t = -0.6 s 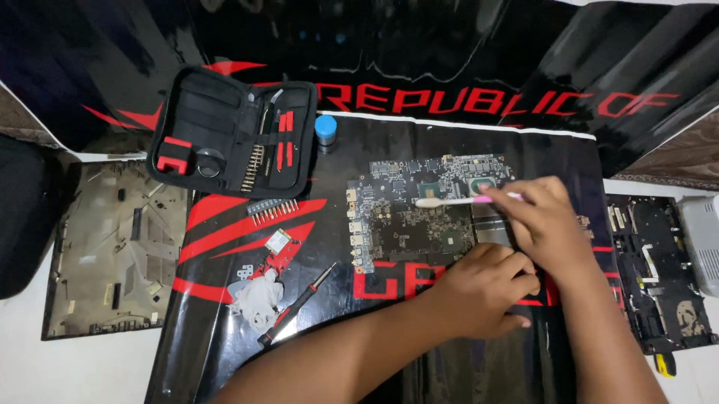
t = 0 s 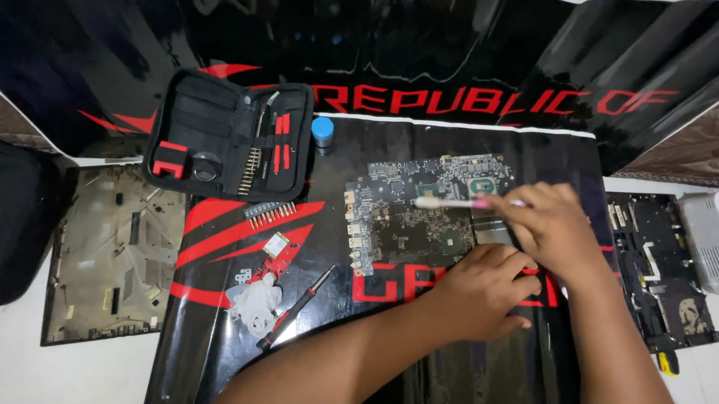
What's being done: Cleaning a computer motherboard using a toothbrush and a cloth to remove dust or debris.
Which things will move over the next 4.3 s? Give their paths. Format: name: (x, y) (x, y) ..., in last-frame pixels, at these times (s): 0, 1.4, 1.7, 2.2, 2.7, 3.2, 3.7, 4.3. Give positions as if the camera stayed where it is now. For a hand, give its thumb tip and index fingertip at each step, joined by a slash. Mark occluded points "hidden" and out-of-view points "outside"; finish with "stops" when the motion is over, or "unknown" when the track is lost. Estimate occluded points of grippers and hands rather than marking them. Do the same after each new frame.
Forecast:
laptop motherboard: (447, 213) (447, 213) (451, 201) (465, 203) (493, 207) (459, 211) (465, 213) (467, 208)
pink and white toothbrush: (475, 203) (544, 193) (544, 219) (594, 245) (716, 122) (583, 127) (582, 169) (594, 275)
left hand: (524, 326)/(527, 289) (550, 326)/(548, 306) (494, 279)/(481, 231) (380, 239)/(400, 218) (438, 186)/(432, 168) (400, 180)/(391, 156) (385, 193)/(374, 147) (260, 316)/(257, 285)
right hand: (510, 215)/(479, 199) (523, 223)/(551, 210) (528, 259)/(539, 223) (558, 255)/(598, 247) (648, 162)/(694, 168) (554, 169)/(576, 165) (586, 191)/(596, 205) (577, 296)/(602, 278)

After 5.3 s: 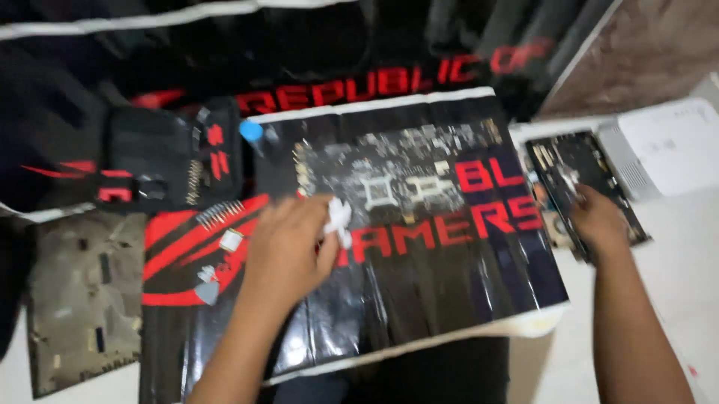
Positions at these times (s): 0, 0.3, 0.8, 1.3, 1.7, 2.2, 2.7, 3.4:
crumpled white cloth: (337, 220) (352, 221) (359, 218) (364, 156) (318, 166) (314, 167) (312, 160) (321, 162)
left hand: (330, 236)/(329, 211) (347, 227)/(343, 229) (358, 228)/(351, 223) (351, 205)/(333, 182) (347, 203)/(304, 165) (355, 208)/(297, 165) (347, 209)/(297, 166) (356, 208)/(297, 166)
right hand: (571, 205)/(576, 188) (545, 215)/(547, 207) (567, 153)/(569, 141) (379, 161)/(363, 154) (327, 185)/(316, 166) (321, 167)/(317, 169) (324, 173)/(320, 165) (338, 165)/(330, 165)

